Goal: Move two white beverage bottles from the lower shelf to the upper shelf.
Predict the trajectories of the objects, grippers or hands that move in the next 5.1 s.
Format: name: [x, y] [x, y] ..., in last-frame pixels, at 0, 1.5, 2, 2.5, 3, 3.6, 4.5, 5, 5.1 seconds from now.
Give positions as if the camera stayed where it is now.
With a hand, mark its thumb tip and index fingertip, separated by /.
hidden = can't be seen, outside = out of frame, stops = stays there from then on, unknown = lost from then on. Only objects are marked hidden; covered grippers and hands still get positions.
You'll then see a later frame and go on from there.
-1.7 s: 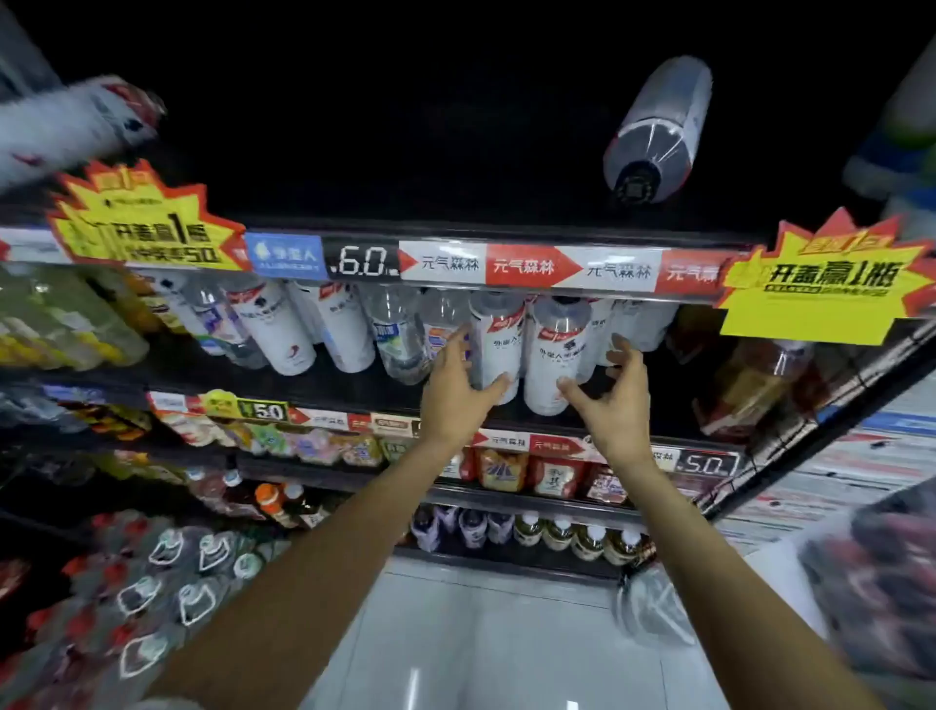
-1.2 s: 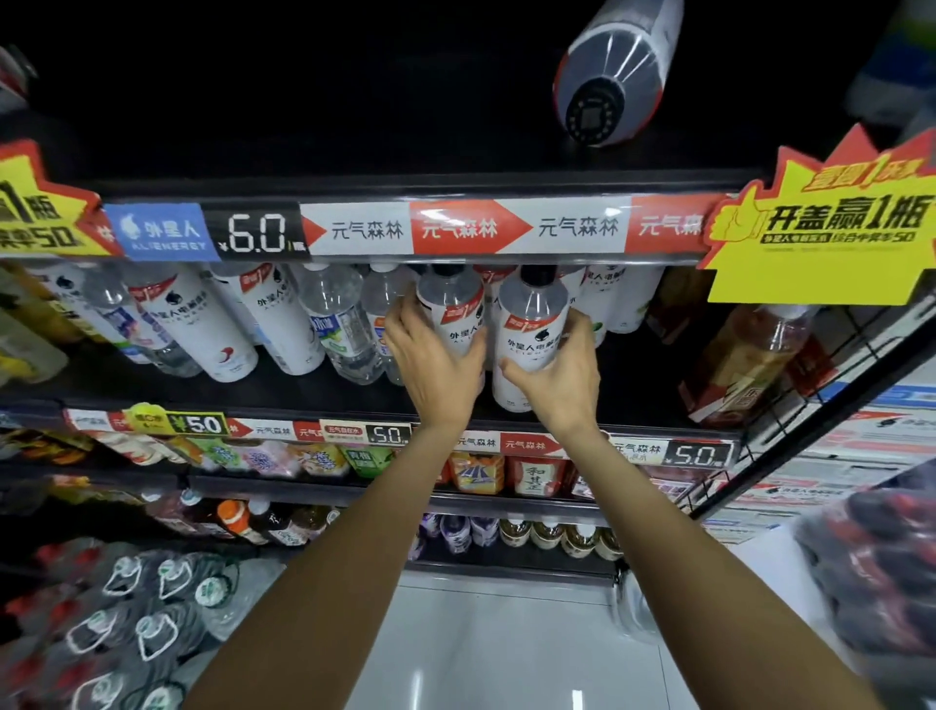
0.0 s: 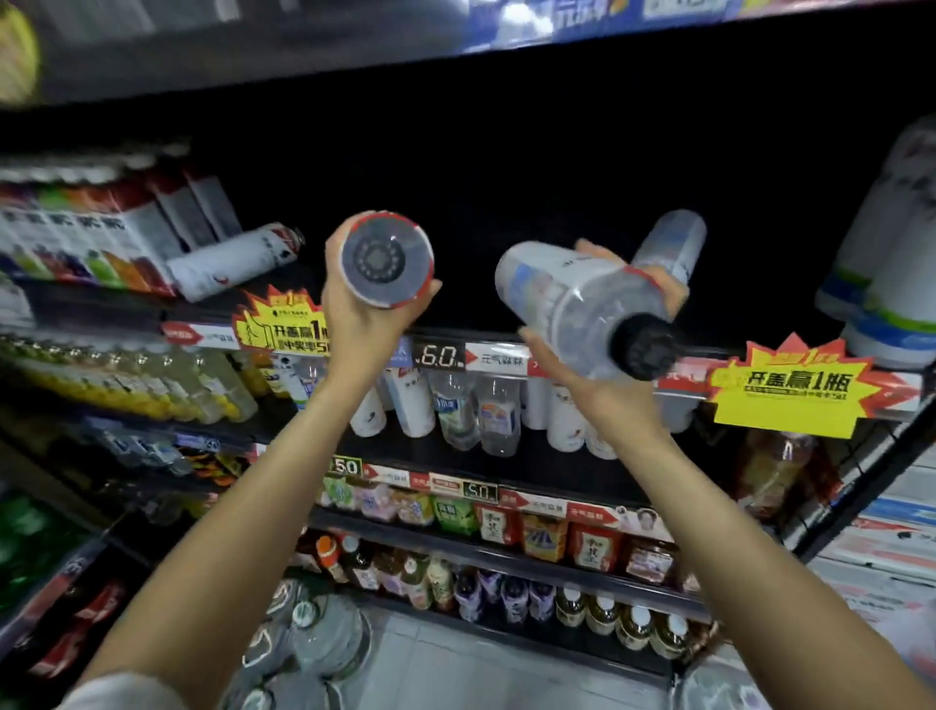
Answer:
white beverage bottle: [386, 261] [457, 188] [444, 193] stops
white beverage bottle: [578, 310] [473, 188] [456, 134] stops
white beverage bottle: [566, 417] [566, 417] [566, 417] [570, 389] [568, 413] [553, 468] [440, 235] [462, 219] [458, 218]
white beverage bottle: [606, 413] [606, 413] [606, 413] [610, 405] [617, 421] [623, 485] [508, 220] [528, 207] [535, 204]
left hand: [430, 282]/[371, 236] [444, 238]/[401, 174] [453, 383]/[465, 374] [584, 419]/[540, 373] [586, 436]/[539, 383] [576, 515]/[539, 447] [450, 271]/[419, 201] [479, 232]/[432, 186] [479, 238]/[422, 179]
right hand: [532, 350]/[563, 312] [472, 243]/[500, 198] [526, 433]/[521, 423] [593, 434]/[639, 396] [592, 441]/[649, 403] [578, 516]/[636, 457] [487, 269]/[540, 186] [508, 229]/[562, 173] [510, 227]/[567, 173]

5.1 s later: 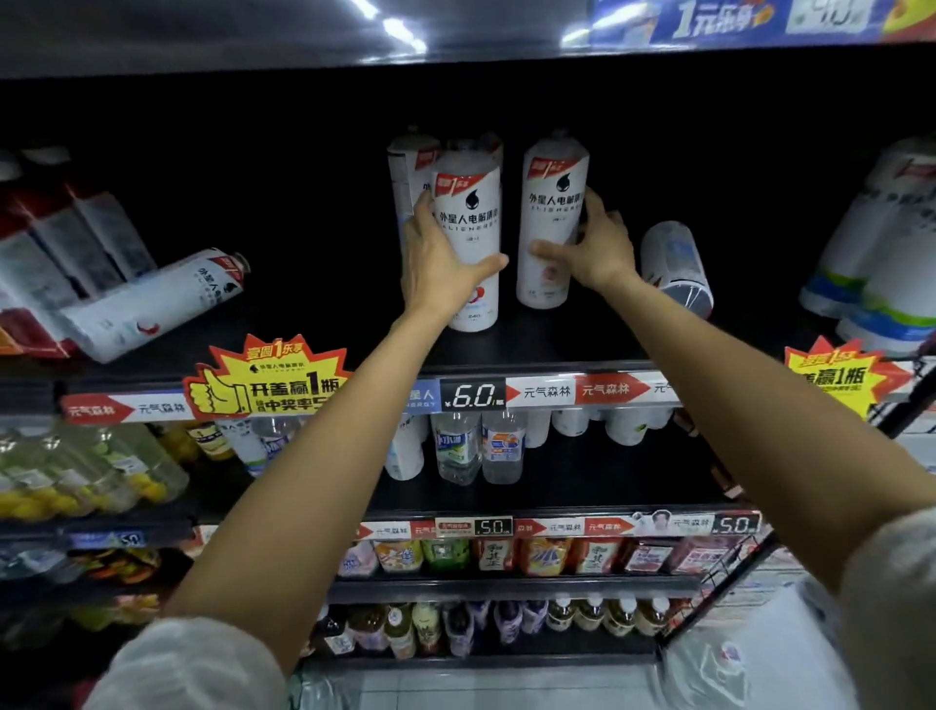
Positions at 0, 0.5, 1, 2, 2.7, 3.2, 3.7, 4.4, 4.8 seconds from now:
white beverage bottle: [468, 237] [471, 228] [483, 212] hidden hidden hidden hidden [513, 211] [513, 211]
white beverage bottle: hidden hidden hidden [589, 395] [592, 394] [595, 401] [597, 437] [628, 465] [514, 243]
white beverage bottle: [664, 408] [664, 408] [664, 408] [664, 408] [654, 422] [667, 446] [660, 445] [847, 510] [730, 274]
left hand: [504, 260]/[426, 195] [487, 275]/[427, 194] [494, 260]/[432, 219] [601, 442]/[565, 404] [592, 413]/[562, 376] [610, 407]/[561, 374] [612, 459]/[572, 424] [659, 499]/[576, 445] [570, 284]/[471, 247]
right hand: [528, 245]/[578, 187] [548, 232]/[578, 177] [572, 280]/[574, 222] [657, 455]/[672, 418] [624, 425]/[672, 392] [631, 447]/[678, 408] [625, 463]/[660, 417] [752, 537]/[778, 438] [643, 319]/[699, 243]

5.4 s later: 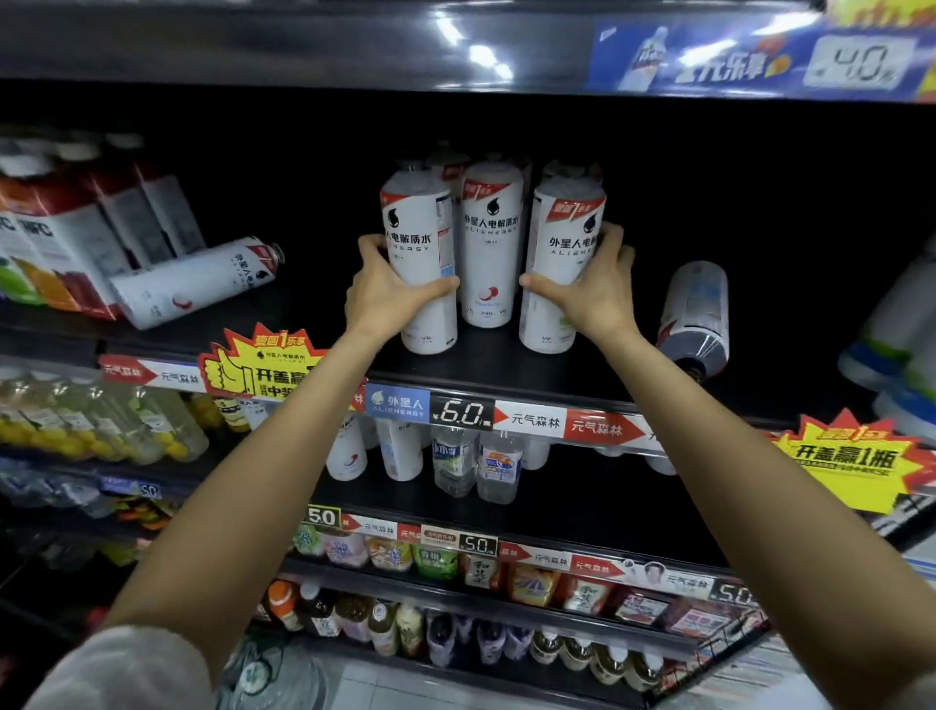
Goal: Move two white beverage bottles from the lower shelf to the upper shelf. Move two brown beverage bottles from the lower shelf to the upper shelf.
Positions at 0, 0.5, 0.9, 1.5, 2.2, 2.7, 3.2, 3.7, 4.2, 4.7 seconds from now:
brown beverage bottle: [781, 517] [781, 517] [781, 517] [781, 517] [781, 497] [777, 494] [775, 494] [757, 503] [798, 602] outside
brown beverage bottle: [734, 449] [734, 449] [734, 449] [734, 449] [734, 449] [734, 449] [735, 441] [694, 481] [754, 607] outside
left hand: [457, 278]/[388, 240] [459, 271]/[394, 240] [525, 398]/[523, 381] [588, 517]/[571, 483] [726, 466]/[675, 412] [674, 444]/[685, 419] [739, 461]/[713, 406] [707, 507]/[669, 437] [769, 663]/[718, 544] outside
right hand: [522, 275]/[593, 225] [549, 283]/[600, 244] [606, 429]/[596, 403] [671, 539]/[669, 516] [747, 514]/[823, 488] [747, 510]/[824, 485] [746, 510]/[822, 483] [727, 529]/[790, 494] [773, 667]/[845, 592] outside

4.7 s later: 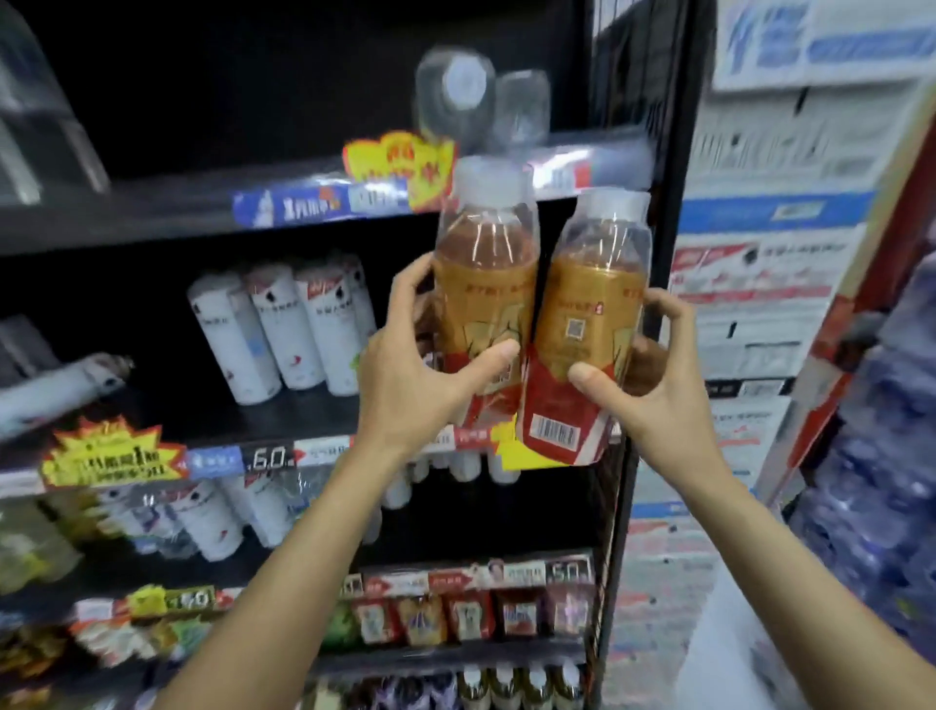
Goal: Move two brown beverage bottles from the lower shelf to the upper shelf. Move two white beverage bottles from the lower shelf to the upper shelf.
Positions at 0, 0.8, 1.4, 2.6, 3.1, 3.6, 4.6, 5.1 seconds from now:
white beverage bottle: [461, 443] [461, 443] [461, 443] [461, 443] [461, 443] [461, 443] [464, 438] [455, 497]
white beverage bottle: [504, 451] [504, 451] [504, 451] [504, 451] [504, 451] [504, 451] [501, 443] [499, 496]
brown beverage bottle: [585, 329] outside outside outside hidden hidden hidden hidden
brown beverage bottle: [484, 293] outside [577, 0] outside hidden hidden hidden hidden
left hand: [519, 347]/[449, 257] outside [591, 28]/[534, 16] [584, 53]/outside [457, 428]/[464, 427] [429, 555]/[415, 521] [480, 438]/[437, 409] [476, 510]/[444, 473]
right hand: [567, 367]/[629, 292] outside outside [622, 83]/[625, 22] [510, 465]/[494, 448] [492, 560]/[483, 535] [482, 449]/[519, 408] [477, 519]/[505, 474]

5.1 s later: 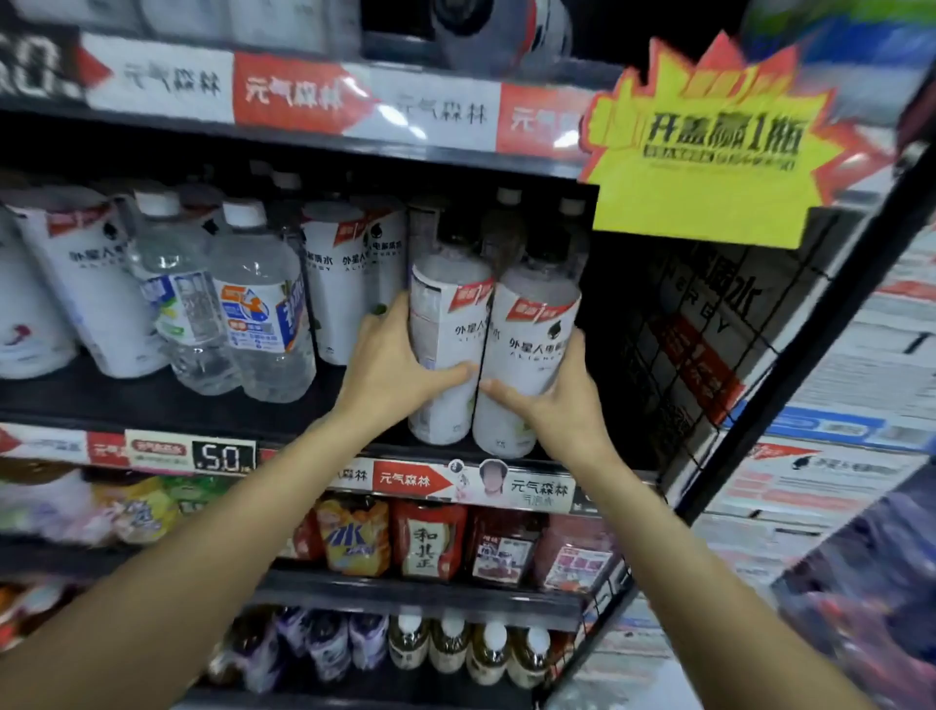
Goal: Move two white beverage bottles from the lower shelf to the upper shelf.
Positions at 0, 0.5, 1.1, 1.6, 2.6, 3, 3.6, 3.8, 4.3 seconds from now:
white beverage bottle: [448, 340] [442, 333] outside outside outside [228, 10] stops
white beverage bottle: [526, 351] [616, 304] outside outside outside stops
left hand: [481, 367]/[433, 304] [512, 375]/[395, 231] outside outside outside [31, 129]/[66, 84] [284, 356]/[252, 278] [318, 355]/[297, 290] [380, 307]/[306, 247]
right hand: [480, 381]/[542, 319] [512, 398]/[634, 291] outside outside outside [269, 151]/[291, 153] [361, 350]/[386, 296] [365, 309]/[399, 260] [362, 234]/[389, 173]

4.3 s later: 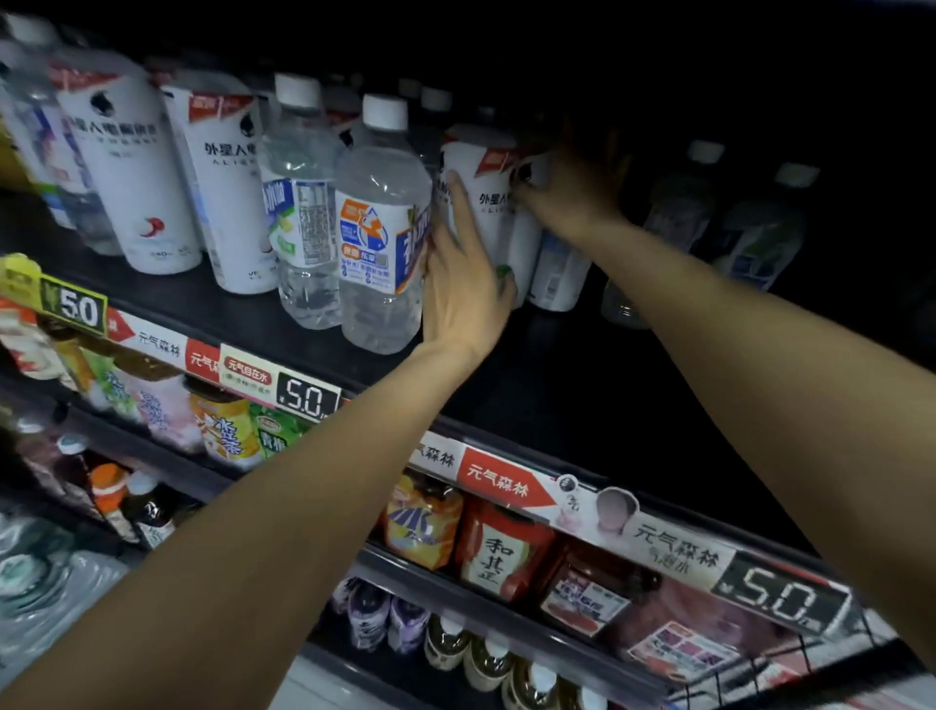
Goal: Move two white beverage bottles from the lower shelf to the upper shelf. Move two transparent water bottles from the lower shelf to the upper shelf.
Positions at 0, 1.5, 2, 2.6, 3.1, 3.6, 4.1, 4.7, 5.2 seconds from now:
white beverage bottle: [480, 205] [484, 276] hidden outside outside outside stops
white beverage bottle: [526, 227] [667, 295] hidden outside outside outside outside hidden hidden
clear water bottle with orange and blue label: [380, 230] [380, 230] [380, 230] [380, 230] [380, 230] [380, 230] [380, 230] [381, 223] [328, 236]
left hand: [508, 266]/[442, 177] [542, 318]/[456, 203] unknown
right hand: [505, 176]/[553, 107] [536, 348]/[737, 175] unknown

